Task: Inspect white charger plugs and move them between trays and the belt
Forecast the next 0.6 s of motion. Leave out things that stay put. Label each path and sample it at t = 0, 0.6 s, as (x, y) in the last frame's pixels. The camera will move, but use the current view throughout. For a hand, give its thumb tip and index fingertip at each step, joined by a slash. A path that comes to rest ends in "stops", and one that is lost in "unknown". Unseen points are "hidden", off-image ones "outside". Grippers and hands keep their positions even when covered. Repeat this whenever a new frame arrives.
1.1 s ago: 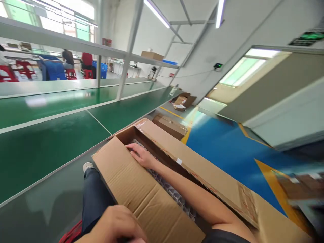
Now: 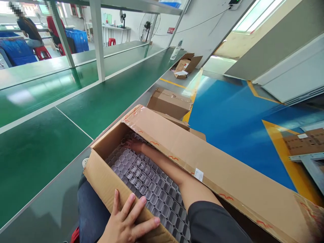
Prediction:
long cardboard box flap: (124, 202) (129, 214)
right hand: (131, 148)/(122, 140) (132, 160)/(116, 149)

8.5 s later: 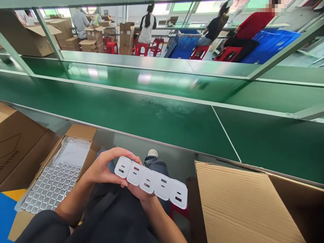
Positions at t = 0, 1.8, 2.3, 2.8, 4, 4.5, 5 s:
row of five white charger shells: (148, 181) (141, 177) (138, 176) (131, 173) (95, 170) (81, 156) (68, 155)
left hand: (127, 186)/(132, 156) (137, 187)/(140, 166) (136, 186)/(140, 167) (129, 182)/(133, 162) (78, 189)/(73, 187) (78, 191)/(71, 186) (78, 192)/(72, 186)

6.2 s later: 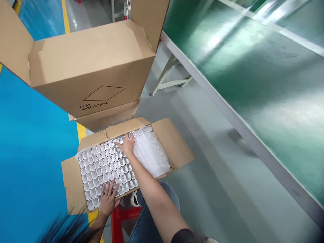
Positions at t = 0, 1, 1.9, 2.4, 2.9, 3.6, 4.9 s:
left hand: (117, 195)/(119, 184) (117, 195)/(119, 183) (127, 200)/(129, 189) unknown
right hand: (118, 142)/(125, 135) (124, 141)/(125, 141) outside/(223, 229) unknown

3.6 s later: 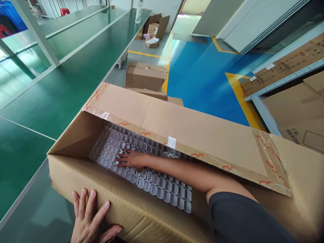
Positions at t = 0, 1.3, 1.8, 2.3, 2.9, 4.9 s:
long cardboard box flap: (122, 209) outside stops
left hand: (114, 214)/(106, 202) outside unknown

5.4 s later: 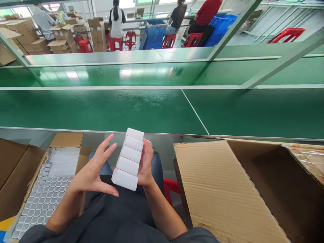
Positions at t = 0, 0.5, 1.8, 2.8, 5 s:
row of five white charger shells: (129, 159) (127, 165) (66, 170) (46, 176) hidden
long cardboard box flap: (218, 196) (218, 196) hidden hidden (297, 240)
left hand: (119, 196)/(115, 144) (121, 206)/(121, 153) (84, 187)/(80, 180) (84, 185)/(81, 181) outside
right hand: (122, 172)/(140, 141) (120, 175)/(140, 149) (65, 175)/(64, 159) (45, 187)/(46, 173) unknown

